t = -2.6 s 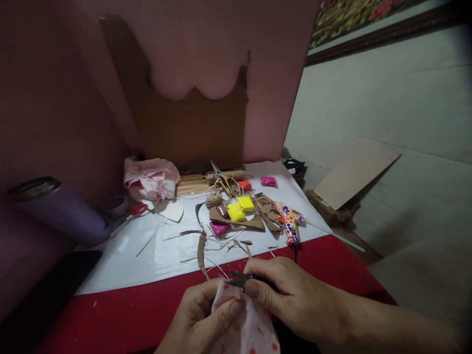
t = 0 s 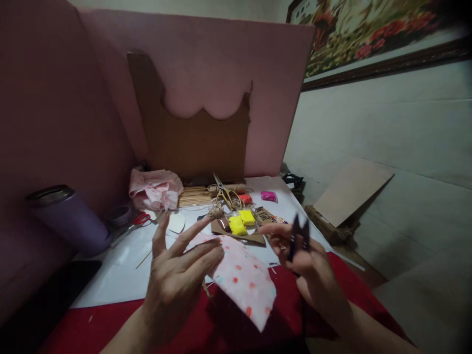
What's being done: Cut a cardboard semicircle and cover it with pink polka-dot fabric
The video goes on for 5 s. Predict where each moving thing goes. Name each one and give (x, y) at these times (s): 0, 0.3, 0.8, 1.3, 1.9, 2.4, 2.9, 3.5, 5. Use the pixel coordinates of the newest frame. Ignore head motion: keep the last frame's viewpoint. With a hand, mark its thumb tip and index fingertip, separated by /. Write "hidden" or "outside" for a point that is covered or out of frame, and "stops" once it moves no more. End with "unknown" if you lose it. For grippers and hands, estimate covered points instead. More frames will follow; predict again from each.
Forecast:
cardboard semicircle with pink polka-dot fabric: (237, 275) (238, 256) (232, 262) (227, 230) (226, 272) (194, 266) (198, 268) (199, 273) (192, 269)
black thread snips: (299, 244) (292, 328) (360, 226) (292, 230) (271, 243) (281, 309) (273, 306) (271, 307) (263, 303)
left hand: (208, 257)/(228, 259) (214, 248)/(240, 246) (158, 177)/(221, 175) (231, 231)/(212, 206) (229, 259)/(203, 226) (190, 260)/(179, 237) (194, 264)/(187, 237) (170, 238)/(181, 231) (178, 248)/(182, 236)
right hand: (280, 248)/(264, 236) (268, 295)/(260, 271) (294, 235)/(298, 236) (259, 225)/(262, 224) (248, 248)/(254, 255) (285, 286)/(269, 326) (271, 271)/(258, 313) (267, 274)/(259, 327) (262, 280)/(259, 328)

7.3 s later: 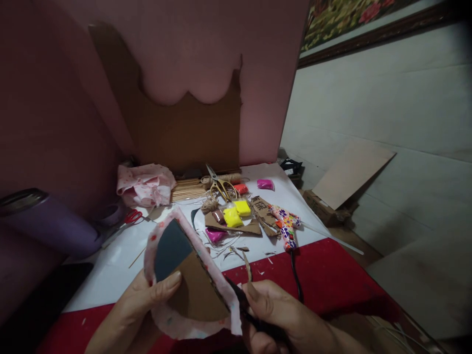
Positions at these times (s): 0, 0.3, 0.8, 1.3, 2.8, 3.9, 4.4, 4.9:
cardboard semicircle with pink polka-dot fabric: (189, 277) (190, 275) (189, 272) (191, 273) (195, 280) (198, 286) stops
black thread snips: (249, 311) (248, 307) (247, 299) stops
left hand: (185, 269)/(179, 230) (186, 268)/(178, 229) (186, 266)/(178, 228) (190, 268)/(180, 229) (194, 273)/(174, 232) (201, 283)/(178, 240) (203, 284)/(170, 237) (201, 287)/(172, 238)
right hand: (247, 281)/(248, 331) (244, 284)/(251, 317) (243, 273)/(243, 312) (242, 273)/(243, 314) (244, 277)/(242, 311) (243, 280)/(243, 315) (243, 276)/(242, 309) (242, 272)/(241, 306)

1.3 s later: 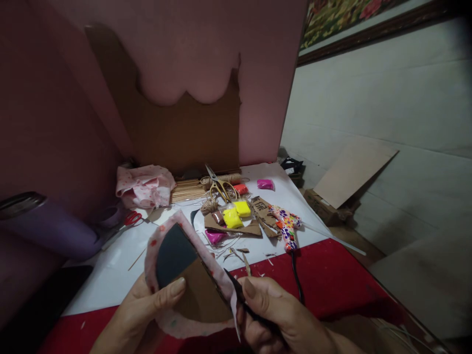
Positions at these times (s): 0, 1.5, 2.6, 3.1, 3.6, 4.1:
cardboard semicircle with pink polka-dot fabric: (189, 277) (193, 283) (197, 290) stops
left hand: (187, 273)/(178, 232) (191, 277)/(172, 235) (199, 287)/(176, 242) (201, 288)/(169, 240) (199, 292)/(171, 241) (199, 291)/(190, 245)

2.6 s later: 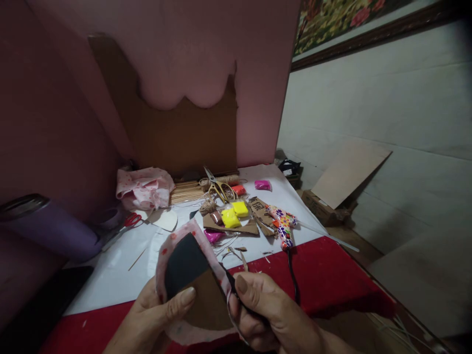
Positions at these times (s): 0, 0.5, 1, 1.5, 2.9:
left hand: (197, 281)/(176, 241) (199, 282)/(168, 239) (197, 286)/(170, 240) (198, 285)/(189, 244) (203, 287)/(201, 262)
right hand: (237, 277)/(238, 311) (237, 273)/(237, 306) (236, 270)/(236, 302) (239, 270)/(232, 309) (234, 264)/(228, 299)

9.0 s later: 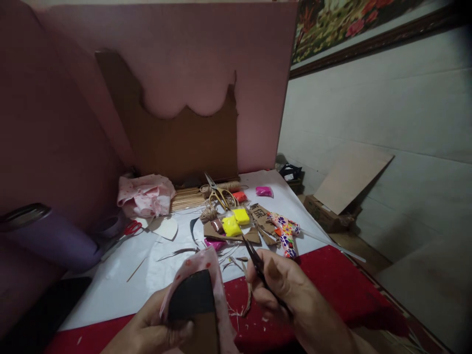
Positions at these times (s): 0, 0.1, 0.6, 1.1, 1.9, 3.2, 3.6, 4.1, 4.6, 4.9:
cardboard semicircle with pink polka-dot fabric: hidden (197, 307) (202, 305) (152, 249) (152, 262) stops
black thread snips: (260, 269) (260, 264) (266, 251) (265, 235) (259, 234) (255, 243) (256, 239) (241, 257) (228, 244) (233, 234)
right hand: (262, 259)/(252, 281) (250, 276)/(249, 277) (240, 258)/(241, 262) (252, 235)/(252, 239) (254, 235)/(251, 231) (255, 241)/(247, 239) (248, 242)/(247, 235) (238, 265)/(230, 254) (229, 250)/(223, 241) (238, 238)/(229, 229)

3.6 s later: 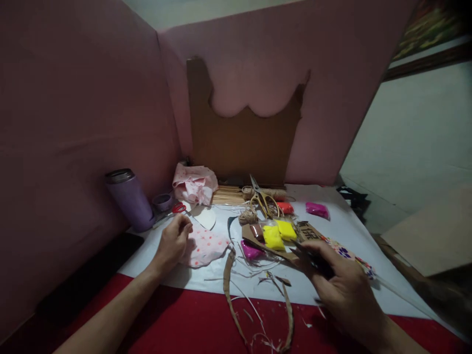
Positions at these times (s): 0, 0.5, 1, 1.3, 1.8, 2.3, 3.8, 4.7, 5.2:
black thread snips: (316, 260) (289, 274) (274, 253) (283, 242) (309, 232) (300, 232) (294, 202) (300, 210) hidden
gold-handled scissors: (259, 197) (259, 197) (259, 197) (259, 197) (259, 197) (259, 197) (259, 197) (256, 191) (252, 186)
long brown cardboard offcut: (274, 251) (274, 251) (274, 251) (279, 252) (285, 253) (283, 252) (280, 262) (277, 264) (275, 264)
left hand: (192, 224)/(192, 229) (206, 235)/(207, 234) (239, 263)/(247, 271) (250, 238)/(259, 240) (259, 243)/(262, 246) (263, 259)/(272, 256) (266, 275)/(260, 285) (267, 278)/(257, 285) (266, 276)/(255, 282)
right hand: (301, 260)/(299, 250) (282, 282)/(273, 264) (273, 259)/(267, 246) (286, 250)/(276, 236) (302, 236)/(298, 221) (296, 237)/(291, 223) (299, 208)/(302, 203) (258, 201)/(261, 195) (258, 188)/(260, 183)

